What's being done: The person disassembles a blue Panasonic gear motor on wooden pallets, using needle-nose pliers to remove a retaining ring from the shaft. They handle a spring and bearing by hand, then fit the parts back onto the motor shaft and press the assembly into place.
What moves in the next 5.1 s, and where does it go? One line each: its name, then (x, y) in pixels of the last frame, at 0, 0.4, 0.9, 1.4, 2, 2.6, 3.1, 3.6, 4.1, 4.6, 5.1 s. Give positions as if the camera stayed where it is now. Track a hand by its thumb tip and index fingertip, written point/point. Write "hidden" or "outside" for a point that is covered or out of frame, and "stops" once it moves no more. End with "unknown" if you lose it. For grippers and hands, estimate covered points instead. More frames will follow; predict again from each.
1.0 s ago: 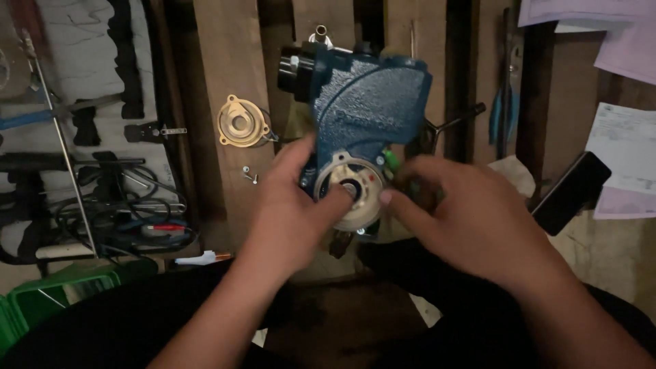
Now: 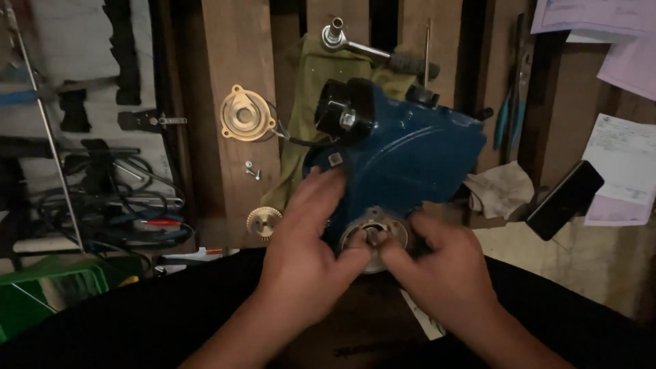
blue Panasonic motor: (395, 164) (394, 175) (397, 179) (398, 182) (399, 192) (402, 191) (403, 182) (401, 171) (395, 155) (379, 124) (385, 127)
left hand: (362, 235)/(350, 172) (360, 245)/(349, 187) (359, 251)/(354, 195) (358, 251)/(354, 192) (358, 256)/(354, 203) (358, 263)/(352, 207) (355, 262)/(351, 204) (354, 253)/(347, 193) (352, 229)/(345, 169) (335, 199)/(339, 145) (353, 194)/(346, 171)
right hand: (388, 241)/(408, 259) (381, 250)/(403, 267) (384, 253)/(402, 272) (382, 256)/(399, 273) (380, 267)/(408, 290) (383, 267)/(402, 284) (389, 257)/(406, 275) (388, 248)/(392, 250) (385, 229)/(389, 226) (380, 198)/(375, 199) (381, 196)/(374, 205)

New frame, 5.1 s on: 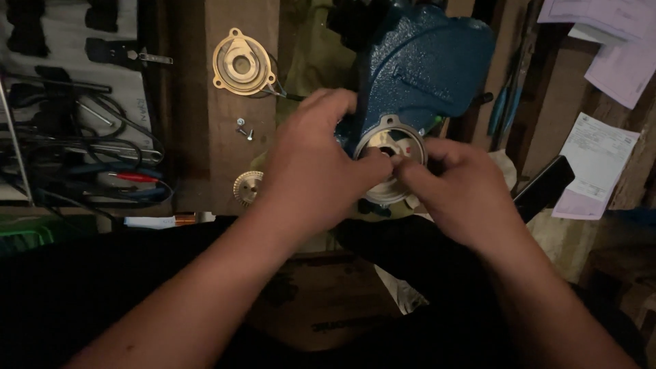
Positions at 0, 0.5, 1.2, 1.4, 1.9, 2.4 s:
blue Panasonic motor: (415, 87) (413, 103) (412, 95) stops
green-handled pliers: (435, 127) (432, 128) (512, 162) (551, 169) (545, 174) (535, 158)
left hand: (382, 153)/(374, 130) (385, 156)/(356, 116) (389, 177)/(382, 140) (397, 173)/(376, 157) (368, 173)/(367, 176) (407, 175)/(393, 158)
right hand: (403, 162)/(392, 172) (398, 163)/(402, 186) (543, 140)/(525, 180) (575, 141)/(545, 175) (570, 147)/(545, 186) (521, 157)/(508, 161)

